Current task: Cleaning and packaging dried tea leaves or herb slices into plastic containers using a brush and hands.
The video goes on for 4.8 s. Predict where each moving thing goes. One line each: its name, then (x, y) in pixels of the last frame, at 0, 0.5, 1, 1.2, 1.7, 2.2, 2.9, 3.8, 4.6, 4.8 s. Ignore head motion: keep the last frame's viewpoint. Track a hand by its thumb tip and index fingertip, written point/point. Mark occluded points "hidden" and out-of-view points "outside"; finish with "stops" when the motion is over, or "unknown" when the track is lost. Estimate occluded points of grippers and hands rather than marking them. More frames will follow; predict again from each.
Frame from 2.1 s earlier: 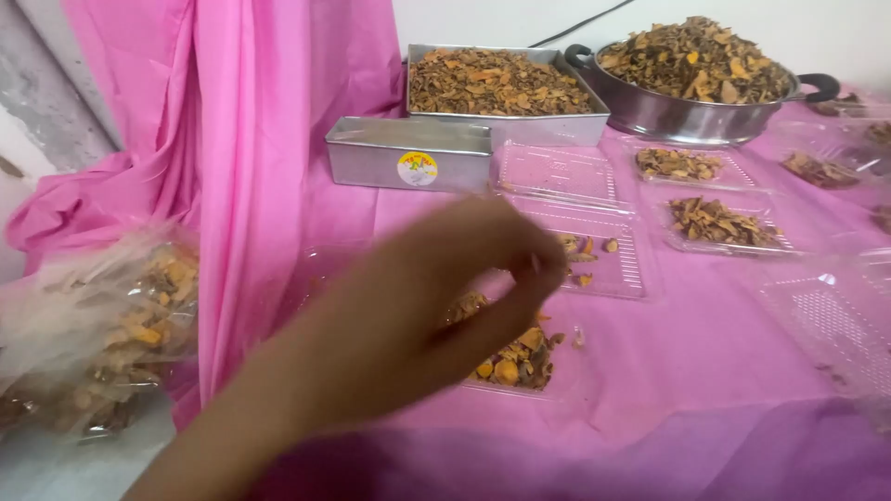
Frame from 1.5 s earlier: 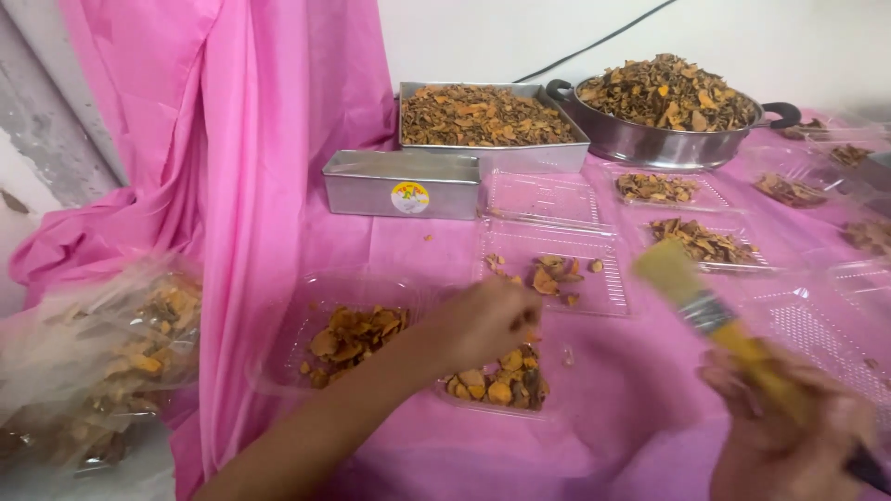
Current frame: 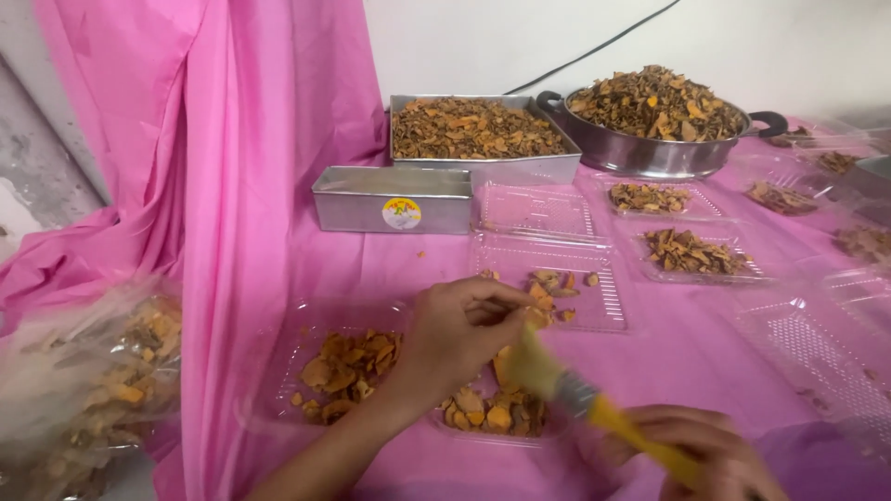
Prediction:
yellow-handled paintbrush: (599, 411) (671, 360) (700, 421) (740, 429) (713, 438) (642, 398) (673, 415) (723, 447) (644, 436) (657, 411)
dried orange herb slices: (533, 319) (545, 325) (536, 299) (536, 299) (536, 299) (536, 299) hidden hidden hidden hidden
dried orange herb slices: hidden hidden hidden hidden (518, 354) (521, 345) (555, 331) hidden hidden hidden
left hand: (528, 317)/(536, 303) (535, 325)/(547, 305) (551, 243)/(556, 220) (507, 367)/(509, 362) (484, 373)/(493, 381) (524, 362)/(516, 351) (557, 339)/(554, 336) (497, 376)/(492, 381) (521, 375)/(525, 358) (519, 366)/(522, 355)
right hand: (687, 477)/(659, 430) (782, 401)/(705, 397) (839, 430)/(751, 430) (883, 453)/(797, 444) (851, 442)/(769, 448) (734, 417)/(690, 420) (775, 425)/(712, 423) (837, 455)/(769, 454) (746, 451)/(686, 446) (747, 440)/(685, 436)

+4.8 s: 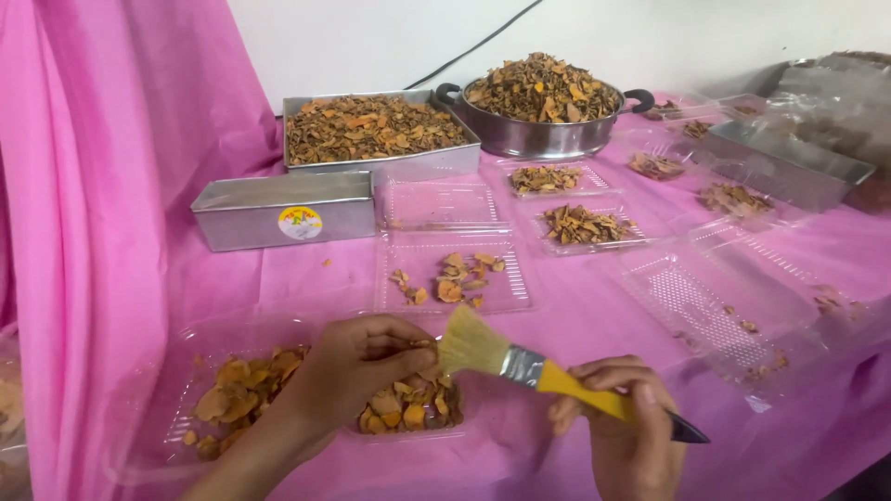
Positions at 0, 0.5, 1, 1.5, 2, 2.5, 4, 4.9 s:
yellow-handled paintbrush: (555, 380) (533, 397) (561, 395) (582, 418) (642, 414) (632, 414) (533, 388) (595, 407)
dried orange herb slices: (430, 356) (409, 349) (443, 335) hidden hidden hidden hidden hidden
dried orange herb slices: hidden hidden hidden hidden hidden (442, 382) (421, 336) hidden
left hand: (429, 361)/(432, 350) (411, 359)/(422, 343) (441, 343)/(443, 333) (464, 227)/(452, 204) (447, 410)/(444, 375) (446, 407)/(452, 400) (421, 351)/(418, 373) (442, 240)/(428, 254)
right hand: (629, 391)/(581, 398) (632, 397)/(579, 404) (663, 398)/(604, 394) (667, 407)/(616, 416) (743, 409)/(680, 413) (727, 408)/(668, 411) (614, 384)/(568, 399) (681, 394)/(628, 403)

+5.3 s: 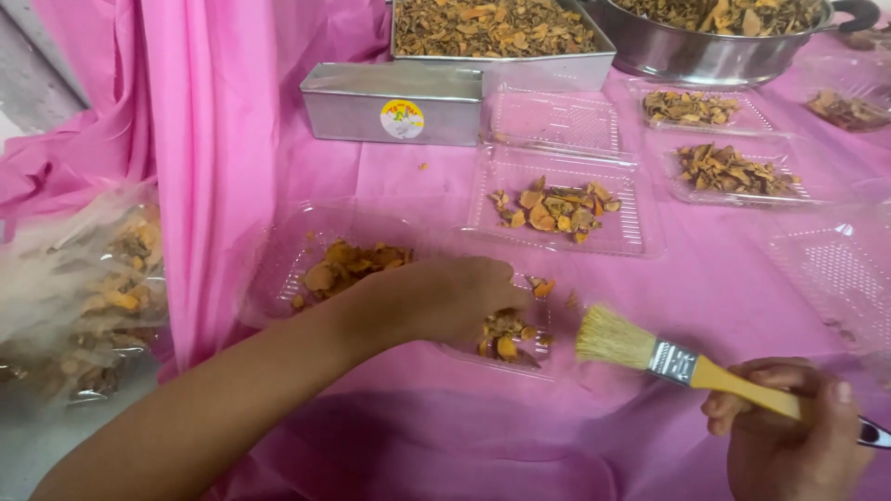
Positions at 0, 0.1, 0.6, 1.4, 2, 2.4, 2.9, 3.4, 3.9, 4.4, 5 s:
yellow-handled paintbrush: (709, 376) (689, 375) (652, 347) (593, 395) (683, 385) (743, 401) (704, 422) (689, 418) (684, 419) (672, 408) (665, 345)
dried orange herb slices: hidden (501, 313) (513, 288) (520, 268) (564, 169) hidden hidden hidden hidden hidden hidden
dried orange herb slices: hidden hidden hidden hidden hidden hidden hidden hidden (490, 295) (498, 277) (520, 282)
left hand: (471, 312)/(522, 325) (466, 300)/(493, 322) (501, 299)/(503, 291) (521, 288)/(522, 276) (567, 172)/(565, 180) (498, 327)/(535, 321) (489, 316)/(488, 319) (484, 335)/(537, 321) (464, 296)/(467, 307) (496, 292)/(488, 291) (511, 302)/(517, 292)
right hand: (835, 390)/(758, 384) (811, 386)/(738, 380) (762, 367)/(699, 357) (723, 412)/(652, 400) (831, 457)/(729, 410) outside/(797, 421) outside/(768, 439) (865, 500)/(748, 432) (860, 497)/(742, 432) (837, 463)/(725, 418) (738, 411)/(709, 370)

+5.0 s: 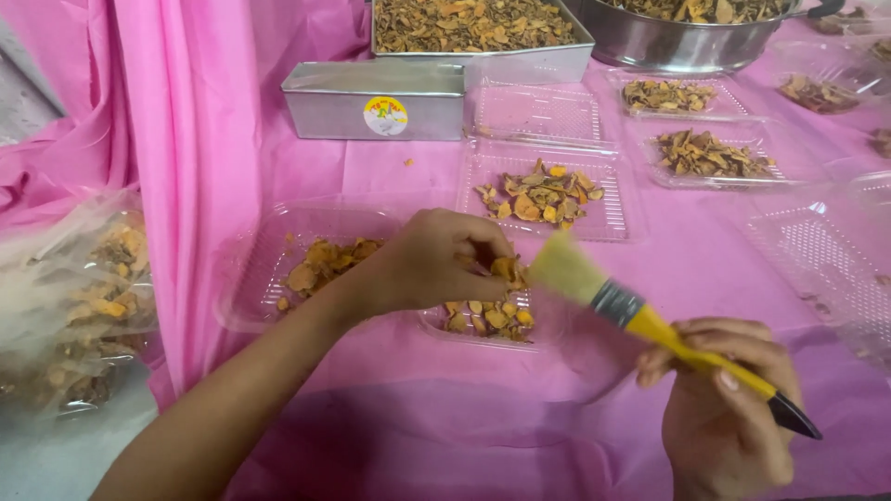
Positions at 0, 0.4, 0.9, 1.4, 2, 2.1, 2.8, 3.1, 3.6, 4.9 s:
yellow-handled paintbrush: (650, 326) (707, 352) (703, 364) (698, 374) (614, 348) (629, 307) (733, 344) (707, 352) (645, 327) (687, 364)
dried orange herb slices: hidden hidden hidden (526, 276) (513, 243) (509, 240) hidden hidden hidden hidden
left hand: (501, 291)/(506, 281) (544, 149)/(554, 132) (487, 279)/(491, 287) (512, 274)/(497, 279) (510, 260)/(503, 250) (505, 255)/(500, 248) (517, 197)/(539, 213) (437, 259)/(454, 268) (522, 262)/(522, 255) (440, 282)/(445, 296)
right hand: (720, 386)/(693, 348) (797, 402)/(755, 371) (795, 407)/(753, 378) (791, 413)/(747, 386) (712, 368)/(669, 345) (705, 353)/(667, 333) (834, 389)/(784, 360) (807, 393)/(756, 365) (712, 377)/(675, 358) (779, 408)/(736, 382)

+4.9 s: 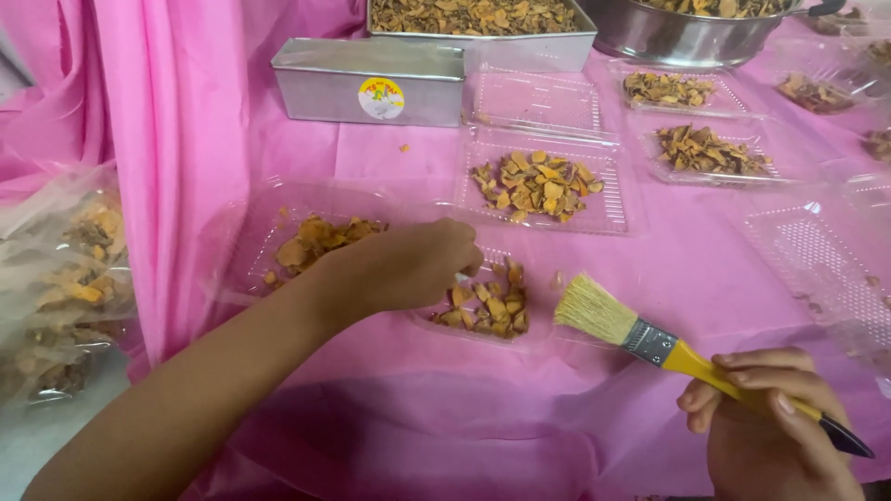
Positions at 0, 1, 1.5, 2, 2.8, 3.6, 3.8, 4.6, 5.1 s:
yellow-handled paintbrush: (686, 360) (635, 336) (650, 363) (683, 369) (695, 369) (676, 347) (644, 350) (712, 316) (775, 362)
dried orange herb slices: hidden (507, 255) (544, 256) hidden hidden hidden hidden hidden hidden
dried orange herb slices: hidden hidden hidden hidden (545, 331) (529, 240) (538, 240) (571, 231) hidden
left hand: (435, 271)/(439, 286) (518, 255)/(513, 264) (551, 253)/(544, 275) (586, 141)/(578, 133) (540, 359)/(556, 329) (542, 250)/(547, 240) (549, 249)/(560, 230) (569, 237)/(578, 226) (552, 237)/(561, 253)
right hand: (778, 406)/(736, 380) (715, 385)/(671, 360) (750, 402)/(705, 379) (782, 419)/(733, 391) (784, 422)/(740, 393) (747, 392)/(717, 369) (734, 389)/(696, 369) (796, 377)/(772, 349) (871, 422)/(810, 389)

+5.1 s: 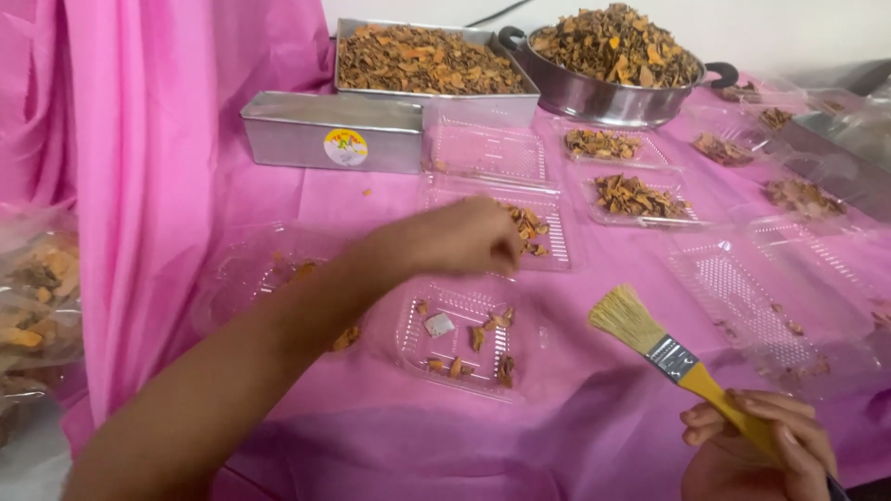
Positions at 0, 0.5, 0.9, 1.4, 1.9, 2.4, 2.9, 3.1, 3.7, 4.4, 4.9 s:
yellow-handled paintbrush: (699, 380) (653, 390) (628, 377) (628, 380) (627, 381) (623, 378) (634, 370) (644, 367) (668, 406) (654, 402) (655, 404)
dried orange herb slices: (505, 370) (505, 370) (505, 370) (509, 365) (513, 356) (503, 314) (534, 313) (543, 313) (543, 190) hidden hidden
left hand: (500, 270)/(509, 285) (485, 377)/(494, 346) (499, 382)/(489, 341) (513, 396)/(509, 365) (510, 377)/(512, 367) (504, 324)/(499, 319) (531, 326)/(526, 312) (539, 324)/(534, 310) (540, 210)/(542, 200) (455, 367)/(468, 387) (464, 362)/(473, 374)
right hand: (778, 429)/(728, 403) (731, 436)/(696, 416) (695, 419)/(664, 400) (693, 420)/(662, 401) (693, 420)/(661, 401) (692, 421)/(665, 400) (705, 421)/(666, 400) (715, 422)/(678, 402) (678, 471)/(678, 458) (723, 447)/(692, 421) (720, 451)/(688, 424)

